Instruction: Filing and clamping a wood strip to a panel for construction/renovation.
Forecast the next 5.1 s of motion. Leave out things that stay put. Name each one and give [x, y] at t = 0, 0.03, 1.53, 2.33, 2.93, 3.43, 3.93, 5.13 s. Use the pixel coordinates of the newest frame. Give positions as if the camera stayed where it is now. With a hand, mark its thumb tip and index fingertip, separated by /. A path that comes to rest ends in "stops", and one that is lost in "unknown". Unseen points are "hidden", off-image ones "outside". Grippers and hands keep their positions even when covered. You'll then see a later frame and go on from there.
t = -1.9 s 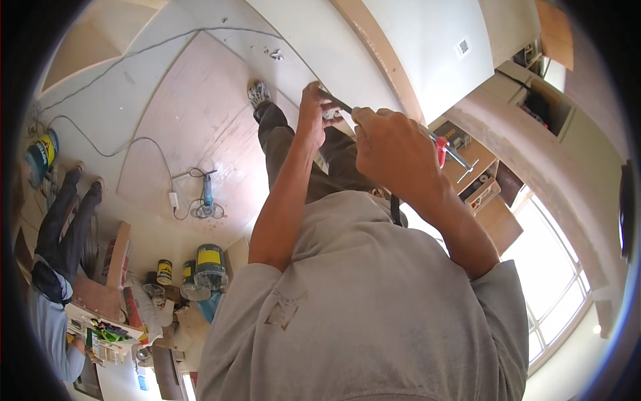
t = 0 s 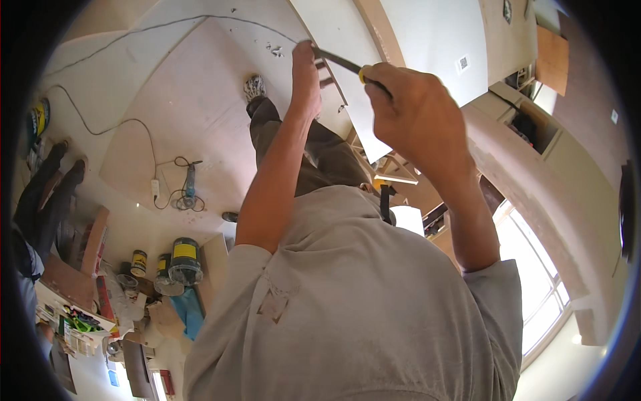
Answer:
metal file with black and yellow handle: [353, 67] [353, 67] [366, 105] [371, 112] [362, 116] [372, 115] [379, 123] [371, 118]
left hand: [314, 53]/[322, 54] [312, 52]/[321, 51] [329, 83]/[331, 82] [326, 84]/[332, 85] [327, 91]/[330, 91] [337, 94]/[342, 93] [336, 101]/[337, 96] [332, 93]/[334, 87]
right hand: [381, 99]/[378, 95] [383, 100]/[380, 95] [390, 134]/[386, 127] [392, 137]/[388, 134] [388, 141]/[384, 136] [394, 148]/[390, 142] [396, 156]/[397, 152] [394, 148]/[392, 140]

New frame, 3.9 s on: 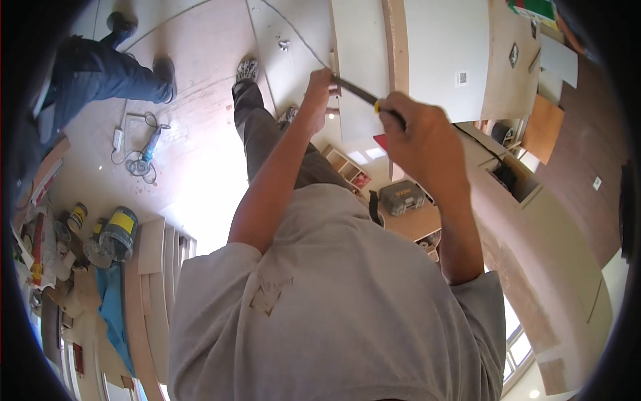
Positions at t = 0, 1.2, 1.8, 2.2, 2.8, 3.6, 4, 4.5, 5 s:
metal file with black and yellow handle: [367, 97] [359, 89] [364, 97] [355, 101] [354, 92] [350, 103] [354, 92] [350, 94] [342, 95]
left hand: [327, 74]/[328, 77] [326, 62]/[328, 66] [324, 65]/[326, 66] [322, 73]/[326, 77] [327, 76]/[329, 78] [322, 79]/[315, 78] [329, 60]/[331, 64] [325, 64]/[329, 65] [322, 62]/[324, 64]
right hand: [382, 115]/[383, 113] [382, 105]/[380, 99] [381, 117]/[382, 115] [374, 117]/[373, 116] [369, 113]/[372, 111] [366, 126]/[369, 119] [371, 119]/[366, 97] [368, 127]/[362, 103] [363, 130]/[357, 104]

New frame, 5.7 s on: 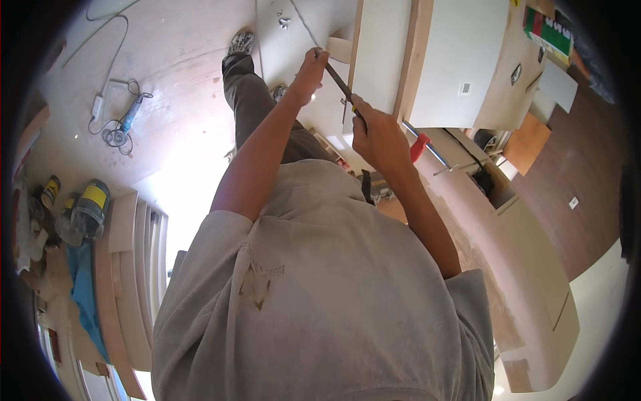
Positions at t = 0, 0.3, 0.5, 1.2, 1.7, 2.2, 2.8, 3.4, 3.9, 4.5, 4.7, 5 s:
metal file with black and yellow handle: [344, 88] [354, 104] [342, 96] [365, 103] [353, 104] [358, 97] [350, 111] [362, 102] [351, 112] [354, 108] [360, 119] [365, 106]
left hand: [328, 52]/[326, 53] [333, 63]/[331, 64] [329, 63]/[327, 65] [333, 70]/[332, 76] [330, 78]/[331, 87] [332, 75]/[330, 85] [329, 84]/[328, 90] [336, 78]/[337, 81] [334, 86]/[332, 91] [331, 90]/[329, 96] [334, 96]/[333, 99] [331, 92]/[336, 100]
right hand: [361, 122]/[358, 101] [373, 138]/[370, 113] [363, 131]/[362, 114] [389, 124]/[385, 115] [380, 115]/[375, 112] [384, 101]/[379, 98] [373, 120]/[369, 119] [379, 127]/[380, 122] [374, 130]/[372, 121] [377, 117]/[375, 113] [381, 128]/[379, 126] [390, 116]/[390, 114]

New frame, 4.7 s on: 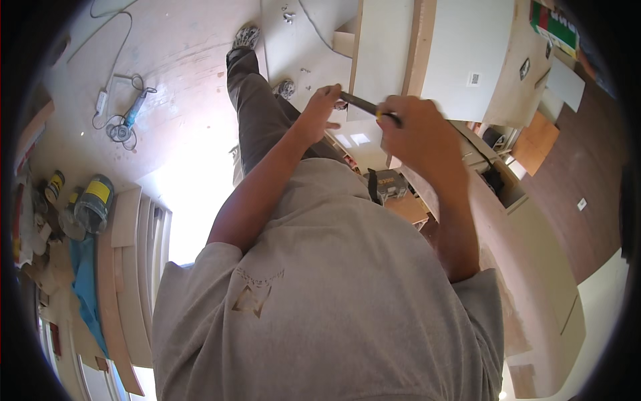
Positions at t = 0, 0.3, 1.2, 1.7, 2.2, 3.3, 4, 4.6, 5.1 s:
metal file with black and yellow handle: [367, 106] [372, 92] [370, 99] [374, 103] [376, 100] [351, 133] [354, 169] [357, 174] [367, 181]
left hand: [339, 84]/[339, 88] [336, 80]/[341, 89] [340, 83]/[347, 91] [340, 89]/[345, 97] [342, 86]/[349, 97] [310, 131]/[317, 109] [322, 123]/[322, 121] [340, 114]/[340, 117] [336, 136]/[335, 135]
right hand: [388, 113]/[386, 111] [398, 99]/[398, 98] [394, 105]/[398, 109] [405, 109]/[404, 112] [404, 102]/[409, 106] [380, 149]/[384, 150] [372, 183]/[375, 182] [370, 192]/[373, 190] [377, 200]/[381, 195]

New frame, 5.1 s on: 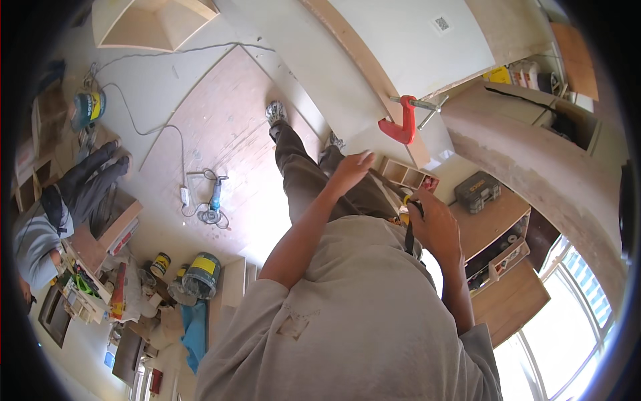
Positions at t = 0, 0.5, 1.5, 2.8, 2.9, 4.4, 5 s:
metal file with black and yellow handle: [395, 190] [380, 191] [341, 94] [338, 156] [336, 152] [274, 57] [234, 45]
left hand: [369, 160]/[371, 160] [368, 166]/[369, 157] [318, 98]/[327, 98] [304, 72]/[302, 46] [299, 63]/[295, 37] unknown
right hand: [412, 206]/[417, 200] [415, 214]/[418, 200] [334, 90]/[343, 95] [373, 170]/[372, 159] [371, 168]/[369, 156] [275, 62]/[288, 61] [233, 58]/[240, 66]

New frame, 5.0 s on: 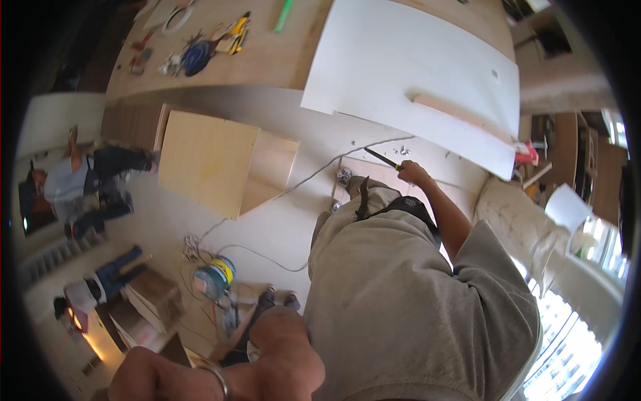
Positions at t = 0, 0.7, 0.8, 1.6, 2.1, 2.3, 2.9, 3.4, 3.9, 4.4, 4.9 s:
metal file with black and yellow handle: [388, 161] hidden hidden [403, 268] hidden hidden hidden [438, 287] [519, 217] [537, 103] [494, 20]
right hand: [400, 172]/[403, 173] [408, 278]/[411, 282] [401, 279]/[404, 280] [392, 276]/[389, 277] [365, 287]/[360, 287] [365, 290]/[359, 290] [396, 296]/[392, 296] [432, 295]/[432, 297] [513, 233]/[511, 239] [537, 124]/[538, 125] [501, 37]/[501, 35]

